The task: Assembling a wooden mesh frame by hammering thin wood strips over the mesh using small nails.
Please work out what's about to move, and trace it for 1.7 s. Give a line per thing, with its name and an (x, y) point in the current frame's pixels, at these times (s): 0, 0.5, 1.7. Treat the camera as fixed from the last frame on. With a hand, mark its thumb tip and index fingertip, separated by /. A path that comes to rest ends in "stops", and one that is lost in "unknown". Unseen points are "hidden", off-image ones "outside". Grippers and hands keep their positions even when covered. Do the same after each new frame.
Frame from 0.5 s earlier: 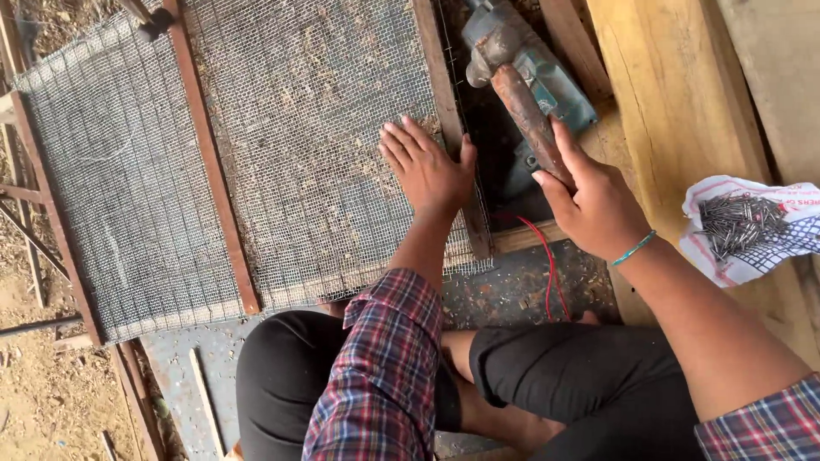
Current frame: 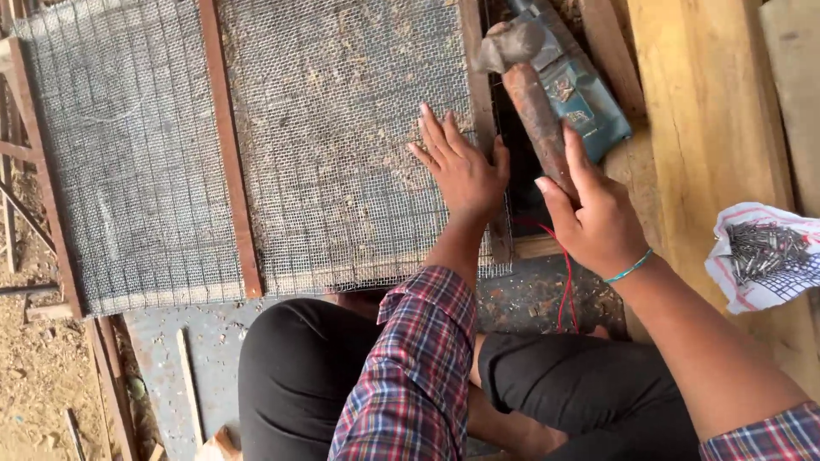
hammer with rusty brown handle: (533, 105) (687, 56) (570, 110)
right hand: (541, 184)/(565, 121) (606, 165)/(675, 83) (560, 184)/(599, 136)

